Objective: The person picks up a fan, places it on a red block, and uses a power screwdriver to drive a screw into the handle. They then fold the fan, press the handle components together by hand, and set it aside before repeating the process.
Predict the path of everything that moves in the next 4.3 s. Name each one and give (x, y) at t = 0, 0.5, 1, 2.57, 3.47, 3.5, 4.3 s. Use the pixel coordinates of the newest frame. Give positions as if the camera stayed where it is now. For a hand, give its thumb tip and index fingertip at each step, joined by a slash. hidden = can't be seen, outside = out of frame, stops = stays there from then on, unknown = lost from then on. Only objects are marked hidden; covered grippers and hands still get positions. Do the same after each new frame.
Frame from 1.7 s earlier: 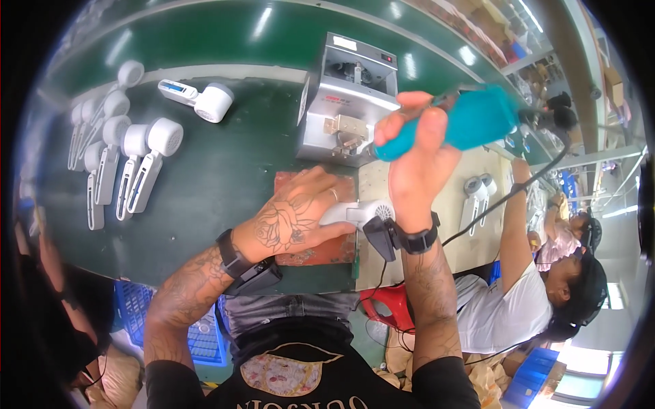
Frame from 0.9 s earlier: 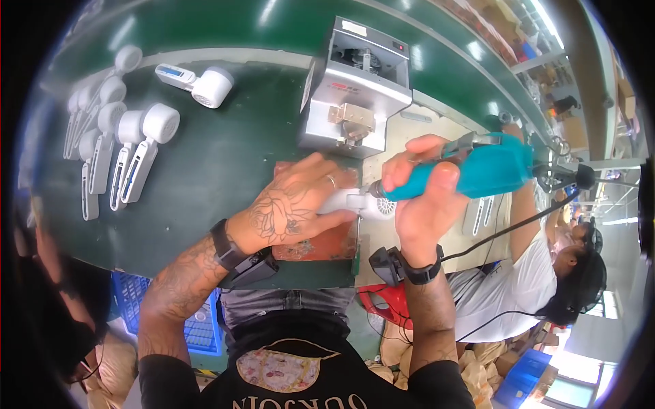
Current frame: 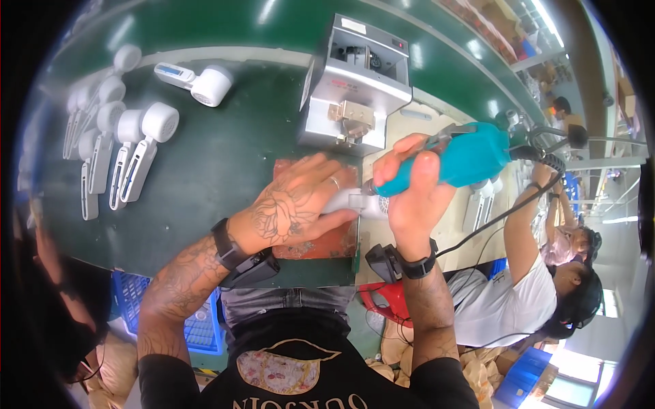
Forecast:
teal power screwdriver: (450, 162) (440, 98) (465, 205) (470, 285) (454, 279) (452, 280) (456, 298)
white handheld fan: (354, 201) (349, 199) (357, 199) (201, 143) (114, 142) (115, 138) (109, 144)
white handheld fan: (148, 144) (148, 144) (148, 144) (148, 144) (110, 111) (111, 108) hidden
left hand: (348, 214)/(353, 179) (345, 211)/(354, 181) (343, 207)/(351, 178) (193, 180)/(190, 155) (125, 146)/(97, 128) (124, 145)/(97, 127) (473, 232)/(487, 209)
right hand: (433, 154)/(402, 149) (412, 81)/(390, 85) (458, 215)/(414, 171) (487, 304)/(453, 273) (462, 295)/(429, 260) (462, 295)/(430, 263) (443, 310)/(426, 276)

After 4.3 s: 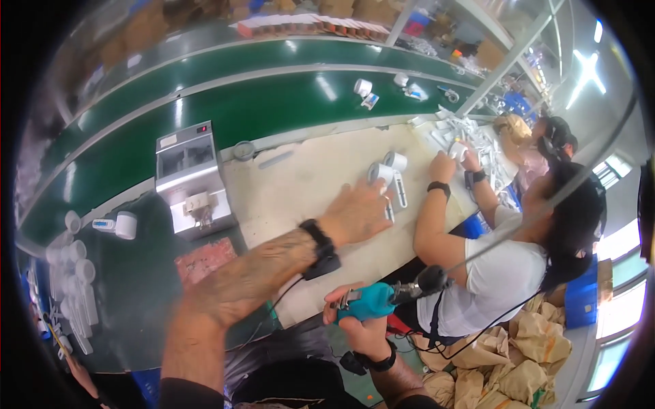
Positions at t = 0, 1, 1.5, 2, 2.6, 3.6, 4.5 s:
teal power screwdriver: (366, 303) (351, 281) (342, 258) (286, 254) (204, 170) (231, 207) (205, 162)
white handheld fan: (382, 187) (306, 194) (286, 227) (240, 268) (229, 266) (226, 263) (220, 263)
left hand: (386, 225)/(388, 194) (303, 230)/(315, 209) (275, 240)/(269, 223) (233, 281)/(229, 264) (230, 276)/(225, 255) (232, 277)/(221, 258) (226, 274)/(220, 255)
right hand: (340, 323)/(329, 295) (331, 301)/(321, 279) (321, 266)/(315, 252) (279, 267)/(265, 242) (182, 173)/(191, 171) (205, 222)/(218, 209) (184, 166)/(190, 170)

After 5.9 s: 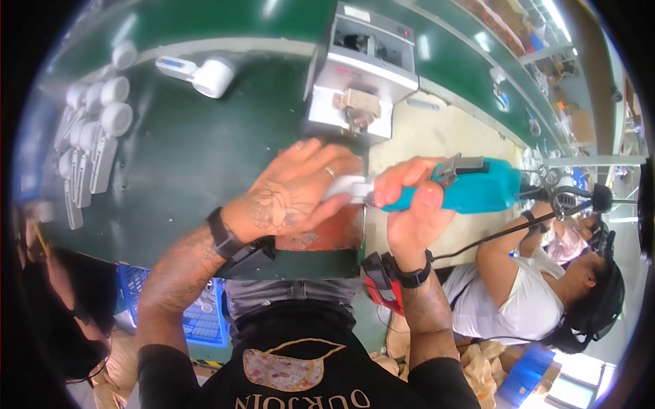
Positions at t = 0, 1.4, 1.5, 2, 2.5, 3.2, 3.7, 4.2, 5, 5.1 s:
teal power screwdriver: (455, 187) (477, 289) (477, 300) (467, 286) (461, 272) (495, 235) (442, 82) (469, 162) (455, 157) (452, 153)
white handheld fan: (354, 188) (140, 149) stops
white handheld fan: (486, 190) (486, 190) (486, 190) (486, 190) (475, 152) (388, 201) (337, 183) (358, 184) stops
left hand: (338, 199)/(353, 168) (468, 194)/(465, 169) (461, 191)/(456, 164) (448, 173)/(437, 159) (451, 155)/(434, 140) (356, 210)/(358, 184) (349, 207)/(363, 171) (353, 208)/(360, 175) stops
right hand: (428, 186)/(408, 175) (469, 306)/(448, 270) (466, 314)/(448, 278) (454, 302)/(433, 264) (448, 285)/(429, 247) (506, 250)/(445, 203) (419, 67)/(393, 69) (461, 164)/(418, 131) (432, 153)/(405, 149) (427, 143)/(401, 141)

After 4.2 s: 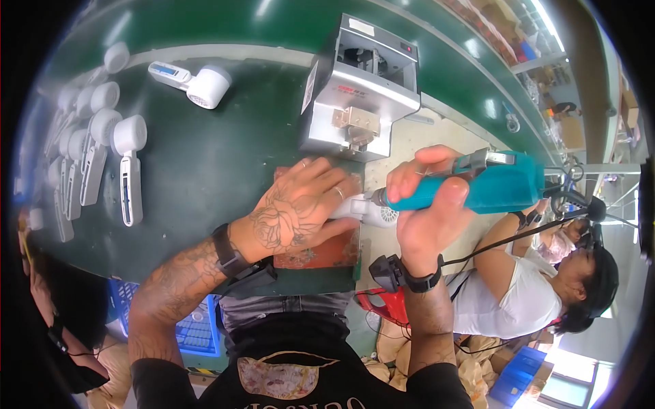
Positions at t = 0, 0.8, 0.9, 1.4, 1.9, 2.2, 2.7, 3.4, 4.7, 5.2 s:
teal power screwdriver: (471, 186) (455, 179) (452, 175) (452, 114) (472, 213) (457, 211) (455, 218) (471, 290) (450, 255) (486, 259)
white handheld fan: (362, 209) (361, 208) (360, 209) (359, 203) (361, 205) (358, 205) (356, 205) (211, 153) (154, 146) (154, 146)
white handheld fan: (461, 196) (461, 196) (461, 196) (461, 196) (461, 196) (461, 196) (461, 196) (461, 196) (444, 218) (377, 225)
left hand: (349, 224)/(356, 191) (346, 222)/(353, 186) (347, 221)/(353, 187) (344, 216)/(353, 190) (344, 213)/(354, 189) (343, 214)/(354, 190) (344, 214)/(354, 191) (198, 186)/(190, 165) (429, 222)/(429, 207) (353, 226)/(358, 209)
right hand: (464, 190)/(420, 152) (435, 177)/(405, 169) (430, 167)/(401, 161) (426, 93)/(400, 93) (471, 220)/(429, 180) (452, 220)/(415, 187) (433, 219)/(409, 203) (486, 305)/(456, 270) (435, 252)/(431, 237) (492, 266)/(451, 230)

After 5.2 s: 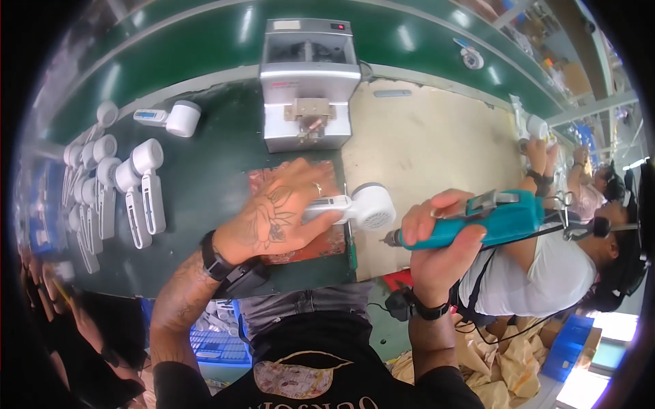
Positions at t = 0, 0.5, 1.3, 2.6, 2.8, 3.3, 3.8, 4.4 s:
teal power screwdriver: (476, 222) (376, 62) (411, 140) (371, 64) (364, 86) (359, 62) (430, 173) (415, 181)
white handheld fan: (353, 208) (319, 196) (324, 198) (319, 198) (318, 198) (315, 199) (329, 198) (329, 199)
left hand: (332, 213)/(334, 196) (322, 216)/(319, 191) (318, 216)/(320, 173) (322, 213)/(320, 185) (317, 212)/(314, 186) (320, 211)/(319, 187) (318, 210)/(318, 183) (318, 211)/(321, 179)
right hand: (481, 228)/(431, 197) (346, 55)/(326, 63) (383, 149)/(362, 129) (326, 60)/(316, 71) (337, 82)/(319, 94) (322, 56)/(312, 72) (404, 183)/(375, 150) (378, 190)/(365, 174)

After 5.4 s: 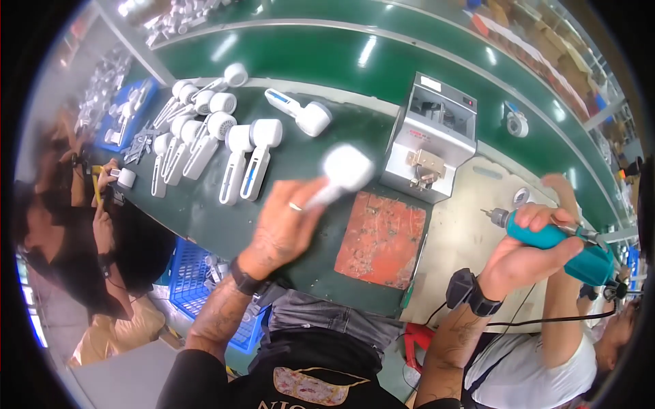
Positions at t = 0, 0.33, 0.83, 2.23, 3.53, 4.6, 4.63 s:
teal power screwdriver: (561, 245) (533, 292) (494, 328) (516, 239) (499, 212) (497, 132) (494, 133)
white handheld fan: (336, 181) (278, 153) (276, 159) stops
white handheld fan: (522, 198) (522, 198) (522, 198) (423, 239) (419, 231) (409, 231) (408, 231)
left hand: (326, 215)/(339, 192) (298, 186)/(305, 155) (526, 235)/(514, 214) (408, 245)/(413, 229) (408, 249)/(423, 218) stops
right hand: (582, 259)/(559, 214) (547, 309)/(526, 267) (478, 329)/(475, 302) (517, 251)/(485, 212) (476, 206)/(459, 197) (480, 117)/(461, 123) (477, 116)/(458, 123)

